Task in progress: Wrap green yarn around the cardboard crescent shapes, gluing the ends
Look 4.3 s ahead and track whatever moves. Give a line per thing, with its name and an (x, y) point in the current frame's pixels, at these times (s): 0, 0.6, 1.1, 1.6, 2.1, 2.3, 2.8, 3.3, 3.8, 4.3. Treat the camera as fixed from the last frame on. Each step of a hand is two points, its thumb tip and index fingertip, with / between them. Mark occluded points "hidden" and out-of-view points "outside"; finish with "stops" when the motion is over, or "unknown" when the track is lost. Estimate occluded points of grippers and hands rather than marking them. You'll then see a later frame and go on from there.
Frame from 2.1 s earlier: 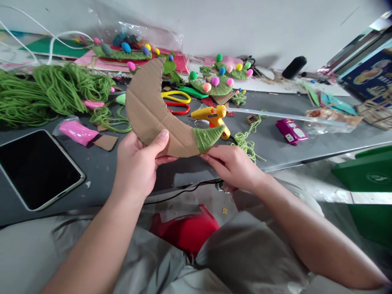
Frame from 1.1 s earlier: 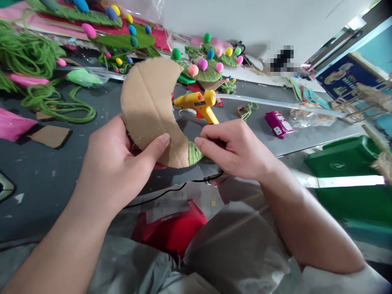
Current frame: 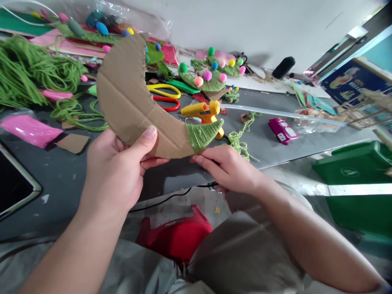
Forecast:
cardboard crescent: (136, 114) (179, 139) (167, 130) (144, 114) (138, 112) (150, 121) (175, 137) (170, 138) (150, 121) (124, 109)
green yarn strand: (202, 136) (215, 178) (203, 164) (200, 143) (202, 137) (208, 144) (215, 179) (205, 173) (195, 149) (193, 129)
left hand: (163, 131)/(151, 121) (189, 153)/(184, 141) (183, 150)/(174, 136) (171, 135)/(156, 125) (165, 133)/(155, 123) (169, 136)/(161, 123) (185, 154)/(180, 143) (181, 153)/(171, 140) (174, 143)/(159, 128) (160, 129)/(148, 117)
right hand: (196, 160)/(200, 172) (204, 156)/(197, 164) (209, 152)/(207, 161) (198, 162)/(200, 173) (198, 161)/(200, 172) (203, 162)/(200, 172) (203, 164)/(198, 168) (206, 158)/(205, 163) (198, 160)/(195, 166) (192, 162)/(189, 169)

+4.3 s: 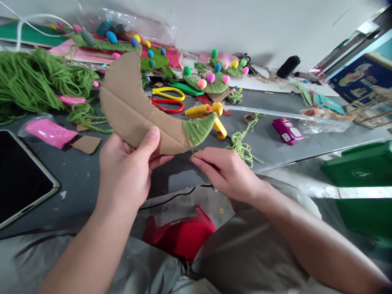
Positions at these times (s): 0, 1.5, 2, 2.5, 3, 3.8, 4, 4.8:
cardboard crescent: (135, 113) (182, 145) (165, 130) (137, 106) (124, 110) (177, 139) (173, 137) (145, 111)
green yarn strand: (197, 131) (207, 180) (201, 166) (198, 137) (194, 128) (212, 180) (207, 174) (199, 141)
left hand: (167, 131)/(155, 120) (189, 162)/(182, 149) (181, 147)/(169, 134) (167, 133)/(152, 121) (158, 127)/(145, 119) (185, 153)/(181, 141) (185, 154)/(178, 138) (171, 135)/(156, 127)
right hand: (196, 162)/(194, 169) (208, 164)/(203, 171) (203, 155)/(202, 160) (197, 158)/(193, 164) (196, 155)/(190, 160) (201, 155)/(192, 158) (205, 151)/(196, 155) (195, 161)/(192, 167)

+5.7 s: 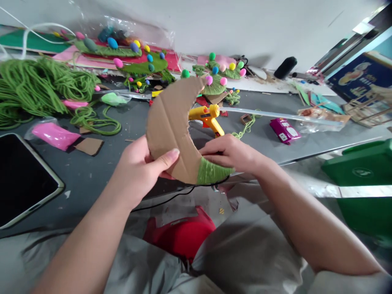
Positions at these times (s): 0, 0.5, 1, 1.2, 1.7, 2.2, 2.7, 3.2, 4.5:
cardboard crescent: (171, 135) (178, 140) (150, 121) (136, 113) (127, 112) (179, 141) (174, 139) (156, 119) (123, 104)
green yarn strand: (211, 172) (208, 171) (199, 144) (194, 137) (192, 131) (215, 180) (207, 169) (201, 146) (200, 132)
left hand: (180, 151)/(176, 140) (189, 154)/(181, 143) (172, 139)/(159, 131) (162, 132)/(151, 126) (156, 131)/(146, 122) (183, 151)/(181, 144) (186, 151)/(179, 143) (178, 141)/(166, 134) (167, 137)/(157, 130)
right hand: (204, 159)/(195, 162) (207, 155)/(203, 159) (198, 165)/(193, 168) (197, 165)/(194, 172) (195, 161)/(191, 168) (207, 156)/(196, 157) (208, 154)/(207, 161) (201, 158)/(206, 169) (191, 155)/(188, 165)

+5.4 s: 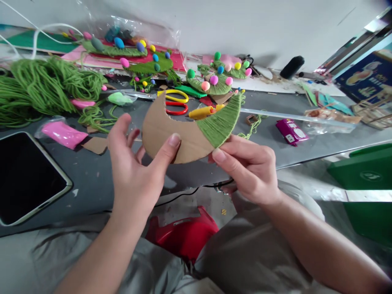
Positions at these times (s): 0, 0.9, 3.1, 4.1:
cardboard crescent: (181, 139) (194, 152) (193, 164) (189, 165)
yellow hot glue gun: (208, 111) (208, 111) hidden (219, 148)
green yarn strand: (220, 125) (213, 119) (174, 133) (174, 133)
right hand: (213, 156)/(209, 164) (198, 180)/(196, 201) unknown

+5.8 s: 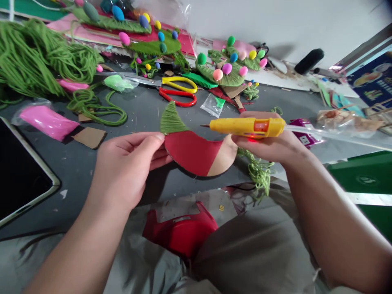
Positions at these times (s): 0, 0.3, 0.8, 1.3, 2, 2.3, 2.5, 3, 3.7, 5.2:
cardboard crescent: (193, 153) (177, 146) (168, 149) (162, 158) (159, 160) (168, 168) (172, 171) (169, 171) (169, 169) (172, 168)
yellow hot glue gun: hidden (238, 115) (233, 107) stops
loose tangle of green yarn: (258, 171) (258, 171) (258, 171) (258, 171) (277, 121) (273, 123) (270, 124) (270, 127) (298, 137) (380, 111)
green yarn strand: (171, 121) (151, 111) (140, 112) (130, 121) (119, 122) (133, 128) (138, 132) (134, 137) (136, 136) (141, 136)
left hand: (164, 136)/(164, 136) (147, 131)/(144, 129) (137, 132)/(137, 131) (123, 142)/(123, 142) (113, 152)/(107, 149) (123, 154)/(120, 152) (129, 159)/(132, 154) (128, 162)/(126, 158) (131, 161)/(127, 157) (134, 160)/(129, 156)

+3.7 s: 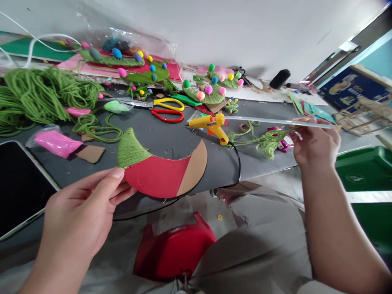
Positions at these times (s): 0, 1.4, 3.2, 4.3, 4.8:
cardboard crescent: (158, 176) (161, 175) (161, 175) (179, 169) (186, 169)
loose tangle of green yarn: (270, 143) (322, 120) hidden (252, 152) (250, 150)
green yarn strand: (130, 150) (135, 150) (134, 149) (159, 139) (174, 139)
left hand: (126, 171)/(123, 167) (129, 170)/(125, 167) (128, 169)/(126, 167) (153, 159)/(154, 157) (168, 156)/(170, 156)

